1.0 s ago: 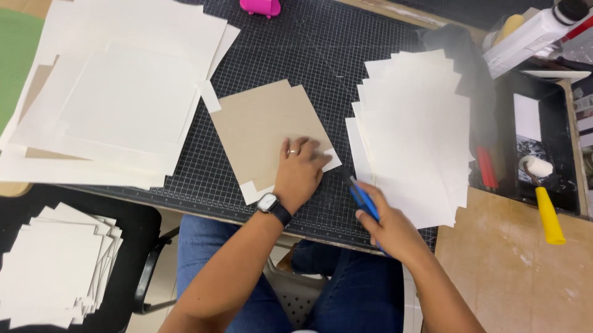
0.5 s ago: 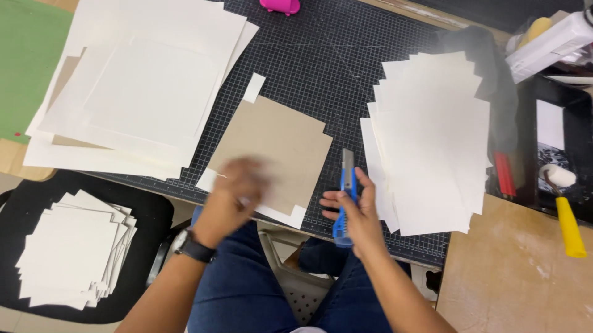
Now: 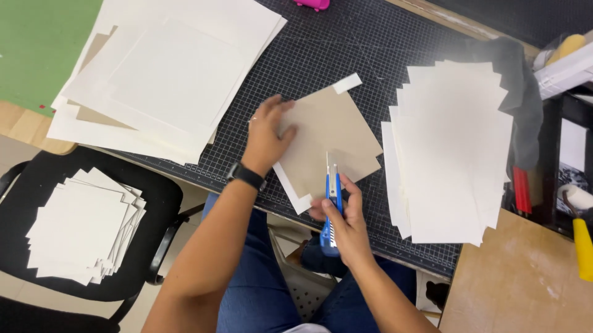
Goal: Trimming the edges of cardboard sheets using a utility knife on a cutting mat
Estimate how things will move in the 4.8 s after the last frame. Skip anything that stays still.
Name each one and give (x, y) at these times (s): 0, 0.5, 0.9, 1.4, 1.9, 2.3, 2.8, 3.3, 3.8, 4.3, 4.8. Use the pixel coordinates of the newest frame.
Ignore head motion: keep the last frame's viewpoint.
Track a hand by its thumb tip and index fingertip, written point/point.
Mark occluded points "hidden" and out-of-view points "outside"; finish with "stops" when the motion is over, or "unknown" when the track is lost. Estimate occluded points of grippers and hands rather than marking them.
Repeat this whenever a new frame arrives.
brown cardboard sheet with white edging: (324, 143) (319, 145) (318, 145) (317, 145) (317, 147) (323, 145) (325, 158) (289, 146) (300, 157) stops
blue utility knife: (332, 205) (333, 229) (327, 224) (325, 218) (324, 230) (392, 243) (374, 201) (405, 199) (384, 201) (354, 224) (346, 221)
small white paper corner piece: (303, 203) (303, 203) (303, 203) (303, 203) (303, 203) (371, 213) hidden hidden hidden (392, 215) (392, 215)
left hand: (294, 128)/(292, 103) (301, 197)/(299, 177) (301, 197)/(298, 177) (302, 195)/(298, 177) (302, 195)/(298, 177) (298, 140)/(299, 133) (306, 132)/(288, 109) (275, 174)/(273, 172) (315, 216)/(316, 211) (336, 201)/(334, 190) (336, 200)/(333, 191)
right hand: (327, 201)/(341, 178) (329, 242)/(328, 210) (326, 242)/(326, 210) (331, 244)/(325, 212) (325, 245)/(321, 215) (389, 260)/(390, 225) (373, 195)/(394, 183) (403, 196)/(423, 181) (379, 205)/(391, 182) (348, 235)/(356, 208) (341, 235)/(349, 208)

